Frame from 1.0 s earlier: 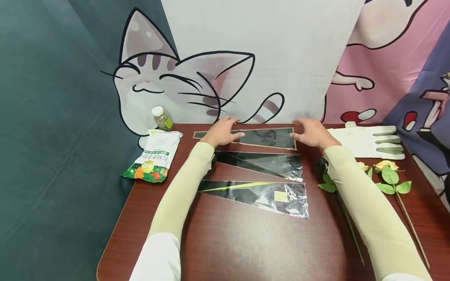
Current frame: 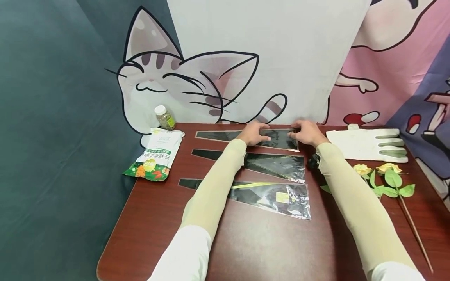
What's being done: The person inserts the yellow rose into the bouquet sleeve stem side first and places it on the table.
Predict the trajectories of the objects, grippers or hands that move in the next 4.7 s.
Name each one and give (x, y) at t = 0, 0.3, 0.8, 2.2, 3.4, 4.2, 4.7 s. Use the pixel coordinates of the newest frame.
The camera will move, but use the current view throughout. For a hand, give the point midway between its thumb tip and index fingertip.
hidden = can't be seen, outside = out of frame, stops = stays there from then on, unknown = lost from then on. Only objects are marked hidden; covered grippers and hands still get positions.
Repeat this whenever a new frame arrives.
black and clear bouquet sleeve: (243, 136) (246, 135) (245, 134) (243, 133) (252, 133) stops
left hand: (271, 133) (277, 136) (276, 136) (277, 138) (295, 132) stops
right hand: (291, 130) (293, 131) (293, 132) (298, 137) stops

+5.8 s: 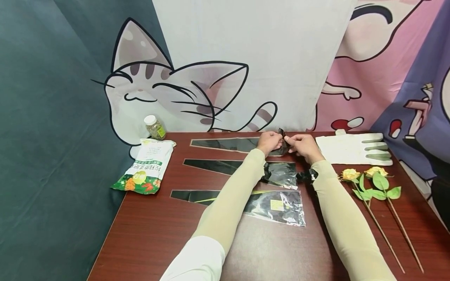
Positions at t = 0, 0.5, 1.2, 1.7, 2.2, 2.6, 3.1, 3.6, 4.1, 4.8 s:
right hand: (285, 141) (285, 142) (292, 142) (295, 139) (308, 147) (328, 164) (345, 190) (345, 206) (344, 219) (343, 218)

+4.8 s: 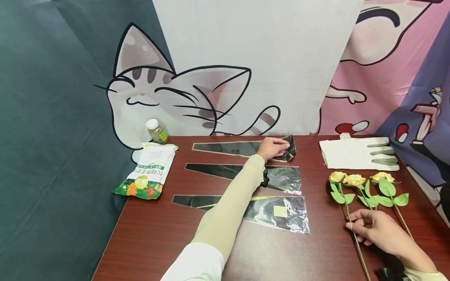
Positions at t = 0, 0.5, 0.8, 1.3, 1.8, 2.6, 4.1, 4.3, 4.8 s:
yellow rose with stem: (348, 212) (348, 200) (342, 188) (331, 171) (326, 157) (330, 135) (337, 130) (333, 129) (328, 135)
right hand: (348, 225) (347, 212) (341, 199) (329, 178) (322, 158) (325, 135) (329, 129) (328, 129) (321, 134)

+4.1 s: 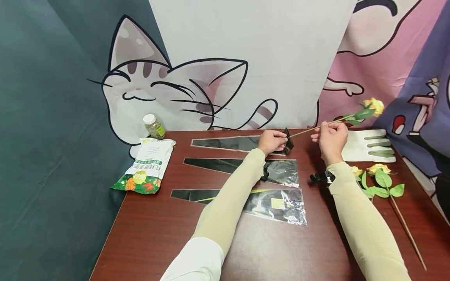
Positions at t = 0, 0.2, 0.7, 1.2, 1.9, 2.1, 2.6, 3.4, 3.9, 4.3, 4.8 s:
yellow rose with stem: (333, 123) (329, 122) (324, 127) (318, 131) (308, 134) (307, 132) (307, 131) (306, 133) (302, 135) stops
left hand: (289, 138) (289, 138) (289, 137) (292, 136) (293, 135) (292, 134) (292, 135) (295, 134) stops
right hand: (326, 122) (325, 123) (319, 127) (312, 132) (302, 134) (303, 133) (309, 128) (305, 133) (305, 132) (308, 132) (302, 136)

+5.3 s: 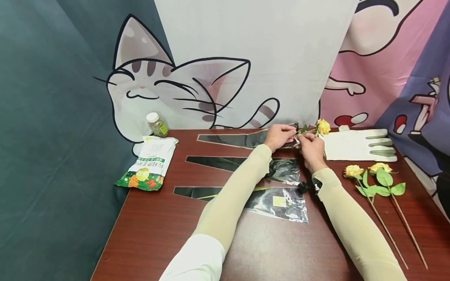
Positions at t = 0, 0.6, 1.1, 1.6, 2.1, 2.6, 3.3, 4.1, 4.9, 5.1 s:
right hand: (300, 135) (309, 131) (307, 133) (303, 133) (300, 133) (310, 127) (307, 128) (302, 131) (298, 131) (296, 131)

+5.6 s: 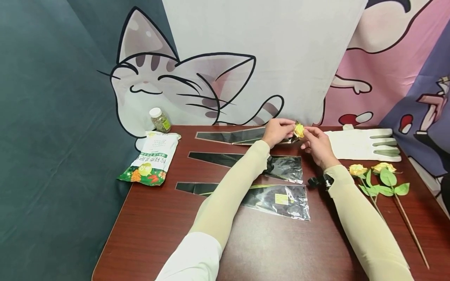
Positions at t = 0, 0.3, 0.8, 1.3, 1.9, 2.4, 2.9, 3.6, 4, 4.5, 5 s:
black and clear bouquet sleeve: (251, 136) (250, 137) (250, 137) (251, 138) (251, 139) (249, 140) (245, 139) (259, 140) stops
yellow rose with stem: (297, 131) (296, 133) (294, 135) (289, 139) (288, 141) (283, 143) (269, 141) stops
left hand: (297, 125) (296, 124) (297, 125) (297, 126) (296, 127) (293, 128) (276, 127) (267, 138) (268, 138) (266, 139) (263, 135)
right hand: (304, 129) (301, 130) (296, 132) (293, 135) (293, 134) (297, 133) (296, 132) (293, 130) (291, 132) (292, 130) (296, 132)

